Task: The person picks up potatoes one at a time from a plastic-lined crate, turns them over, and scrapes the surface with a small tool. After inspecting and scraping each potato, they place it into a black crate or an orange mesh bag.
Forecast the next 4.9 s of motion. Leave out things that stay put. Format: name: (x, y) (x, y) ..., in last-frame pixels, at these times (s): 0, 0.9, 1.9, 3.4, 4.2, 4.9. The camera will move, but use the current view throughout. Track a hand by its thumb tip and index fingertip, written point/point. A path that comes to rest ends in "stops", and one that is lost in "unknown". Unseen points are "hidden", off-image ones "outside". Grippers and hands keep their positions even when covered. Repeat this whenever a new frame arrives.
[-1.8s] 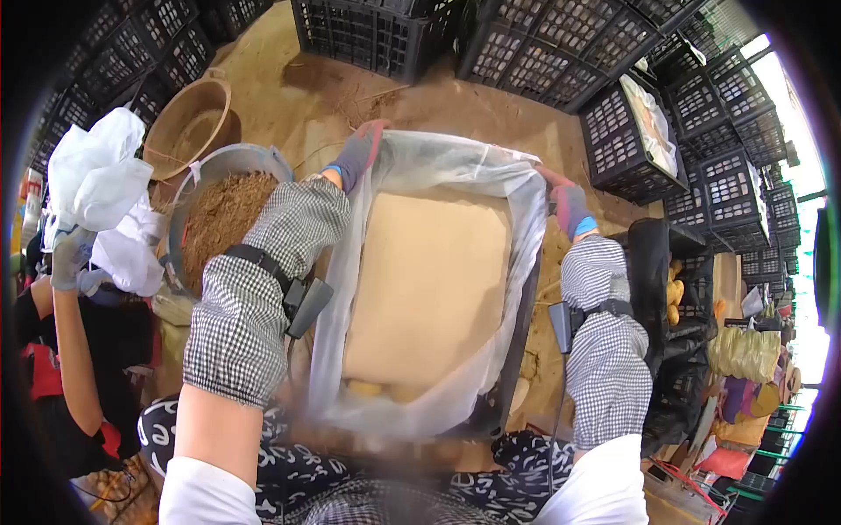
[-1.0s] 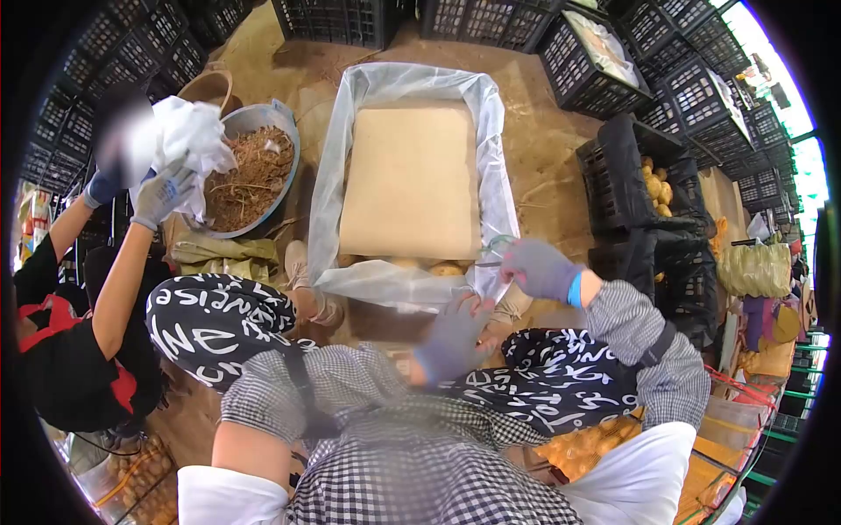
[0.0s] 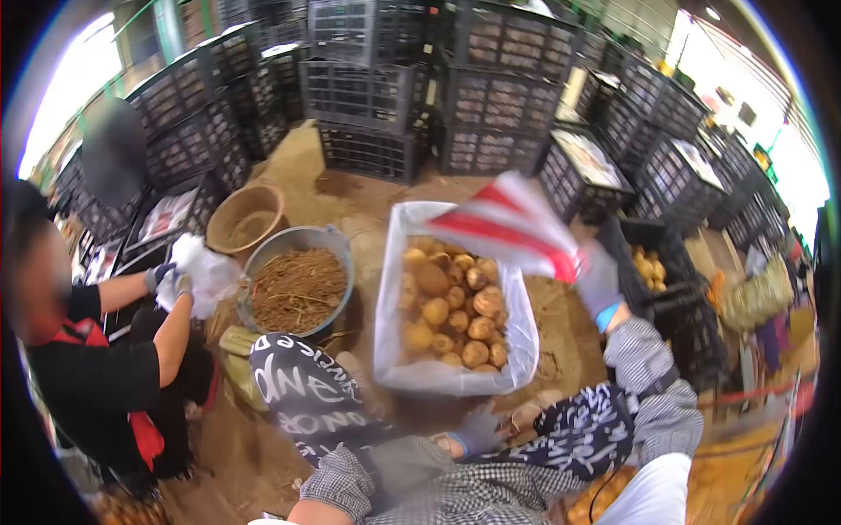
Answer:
paper sheet, brown with red and white printed side: (507, 230) outside outside stops
small scraper blade with green cord: hidden hidden hidden hidden (608, 295) (565, 316)
yellow potato with dirt patches: (476, 354) (476, 354) (476, 354) (476, 354) (479, 357) (550, 348)
left hand: (511, 432)/(504, 415) (513, 359)/(515, 356) (510, 399)/(510, 386) (507, 414)/(513, 393) (489, 364)/(471, 348) (547, 361)/(539, 323)

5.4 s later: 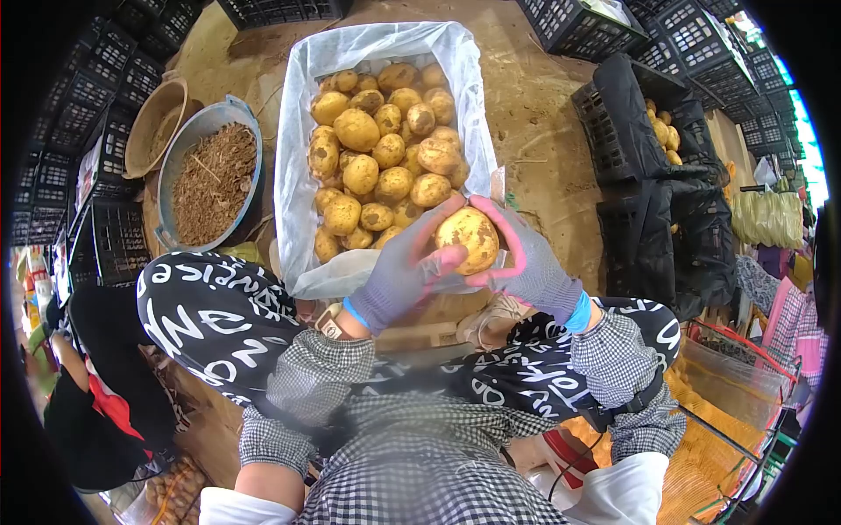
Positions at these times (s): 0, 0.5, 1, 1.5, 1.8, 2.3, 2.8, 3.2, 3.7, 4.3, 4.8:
small scraper blade with green cord: (498, 186) (506, 179) (477, 214) (447, 243) (446, 243) (475, 209) (505, 172) (507, 178) (510, 179) (446, 247) hidden
yellow potato with dirt patches: (467, 241) (444, 218) (454, 231) (446, 237) (445, 238) (463, 235) (443, 218) (453, 228) (439, 227) (437, 248) (471, 233)
left hand: (461, 248)/(454, 208) (459, 256)/(435, 181) (464, 268)/(445, 195) (461, 267)/(443, 207) (462, 273)/(442, 214) (472, 270)/(456, 199) (456, 254)/(433, 188) (438, 264)/(443, 197) (462, 259)/(441, 204) (462, 272)/(443, 224) (454, 265)/(461, 206)
right hand: (467, 286)/(477, 198) (500, 230)/(498, 179) (494, 248)/(479, 203) (482, 267)/(453, 230) (477, 269)/(445, 239) (474, 247)/(459, 230) (478, 245)/(480, 191) (480, 255)/(481, 197) (501, 231)/(499, 186) (467, 269)/(448, 239) (477, 248)/(469, 202)

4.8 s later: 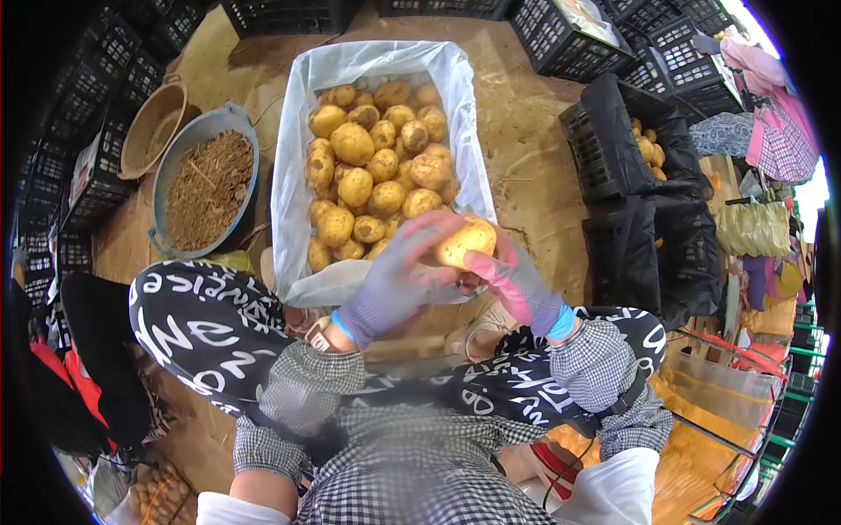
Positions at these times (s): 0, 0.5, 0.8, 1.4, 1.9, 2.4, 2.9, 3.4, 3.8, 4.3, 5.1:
yellow potato with dirt patches: (465, 243) (565, 181) (674, 138) hidden hidden hidden hidden hidden hidden hidden hidden
oval yellow potato with dark spots: (355, 186) (355, 186) (355, 186) (399, 183) (460, 252) (438, 255) (437, 253) (448, 246) (444, 251) (446, 243) (439, 248)
left hand: (448, 275)/(456, 218) (449, 264)/(451, 227) (397, 254)/(387, 224) (416, 208)/(390, 168) (445, 264)/(443, 222) (393, 224)/(413, 232) (397, 228)/(411, 244) (458, 269)/(451, 216) (452, 261)/(439, 218) (416, 234)/(439, 215) (444, 250)/(445, 217)
right hand: (471, 257)/(462, 215) (577, 184)/(563, 168) (677, 147)/(667, 140) (553, 214)/(527, 197) (472, 282)/(459, 233) (472, 280)/(445, 245) (459, 279)/(440, 241) (435, 287)/(450, 218) (433, 284)/(433, 228) (439, 265)/(450, 208) (471, 230)/(452, 216)

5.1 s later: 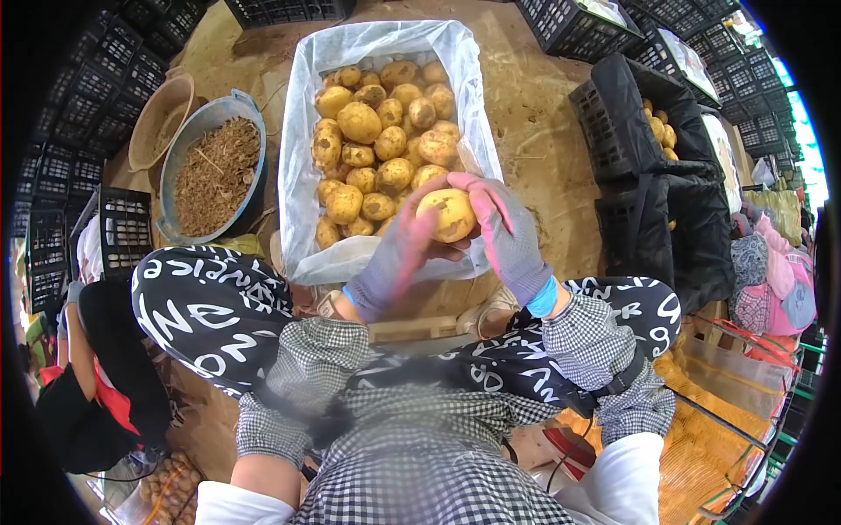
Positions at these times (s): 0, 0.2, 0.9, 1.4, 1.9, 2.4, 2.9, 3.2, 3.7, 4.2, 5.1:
small scraper blade with green cord: hidden hidden (472, 167) (470, 158) (450, 196) (472, 182) (490, 170) (490, 166) (489, 158) (506, 157) (533, 155)
oval yellow potato with dark spots: (445, 215) (442, 212) (443, 213) (445, 208) (433, 206) (436, 198) (430, 193) (468, 211) (470, 210) (580, 142) hidden
large yellow potato: (343, 203) (343, 203) (343, 203) (343, 203) (343, 203) (343, 203) (343, 203) (343, 203) (343, 203) (343, 203) (443, 205)
left hand: (450, 214)/(452, 185) (458, 232)/(433, 177) (429, 212)/(431, 184) (457, 233)/(436, 177) (451, 237)/(429, 172) (432, 213)/(422, 169) (426, 209)/(425, 170) (459, 247)/(448, 174) (445, 232)/(444, 201) (399, 185)/(402, 171) (410, 187)/(446, 194)
right hand: (478, 195)/(458, 183) (474, 192)/(460, 183) (441, 246)/(456, 190) (441, 248)/(463, 173) (476, 228)/(463, 184) (490, 217)/(477, 172) (499, 207)/(491, 166) (494, 188)/(452, 196) (496, 219)/(460, 175) (600, 135)/(578, 124) (500, 224)/(488, 180)

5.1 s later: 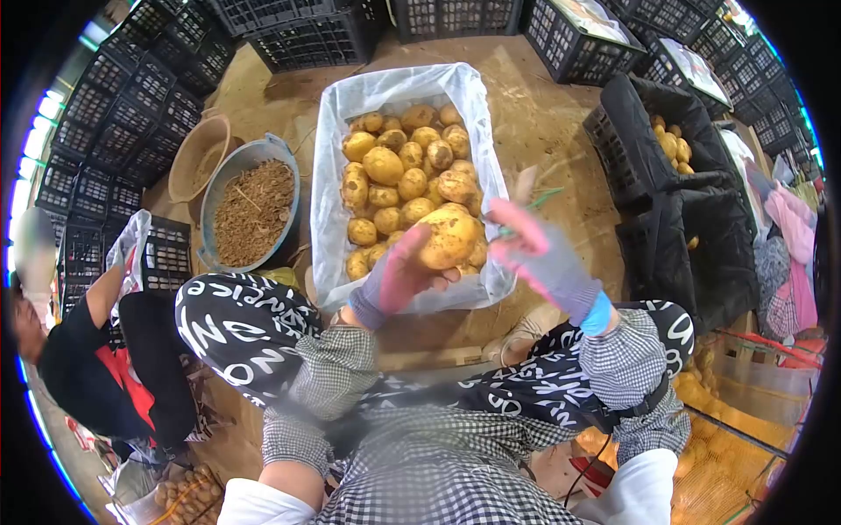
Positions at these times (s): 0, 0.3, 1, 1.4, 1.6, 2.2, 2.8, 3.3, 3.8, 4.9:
small scraper blade with green cord: (524, 186) (498, 187) (486, 182) (496, 184) (494, 177) (583, 158) (671, 147) (579, 154) (482, 203) (475, 202)
large yellow potato: (447, 238) (466, 244) (453, 236) (460, 240) (464, 239) hidden hidden hidden hidden hidden
small round yellow potato: (399, 242) (399, 242) (399, 242) (399, 242) (399, 242) (399, 242) (399, 242) (410, 240) (475, 263) (464, 246)
left hand: (417, 223)/(453, 228) (457, 249)/(459, 217) (444, 258)/(448, 215) (438, 251)/(450, 218) (443, 251)/(455, 223) (452, 231)/(461, 207) (369, 203)/(366, 192) (417, 230)/(409, 233) (463, 236)/(486, 252) (464, 254)/(459, 231)
right hand: (495, 251)/(488, 214) (475, 276)/(477, 212) (478, 267)/(467, 209) (485, 261)/(471, 202) (479, 262)/(473, 197) unknown

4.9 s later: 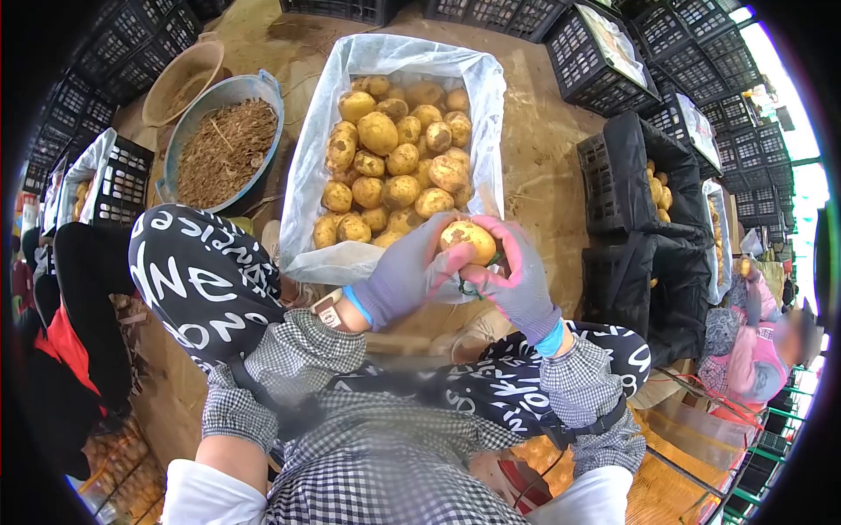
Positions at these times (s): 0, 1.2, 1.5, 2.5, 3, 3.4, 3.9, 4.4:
small scraper blade with green cord: (489, 201) (490, 215) (479, 222) (505, 183) (526, 182) (514, 190) (500, 212) (545, 179)
small round yellow potato: (468, 243) (465, 230) (461, 229) (471, 234) (481, 229) (483, 240) (476, 256) (521, 217)
left hand: (470, 252)/(462, 225) (468, 248)/(462, 206) (474, 250)/(460, 207) (462, 260)/(465, 191) (464, 266)/(472, 199) (469, 273)/(473, 218) (454, 242)/(469, 230) (447, 240)/(449, 215)
right hand: (462, 274)/(478, 220) (507, 248)/(495, 209) (500, 256)/(489, 217) (473, 260)/(484, 202) (477, 265)/(497, 200) (473, 272)/(485, 211) (475, 274)/(476, 230) (506, 237)/(524, 193)

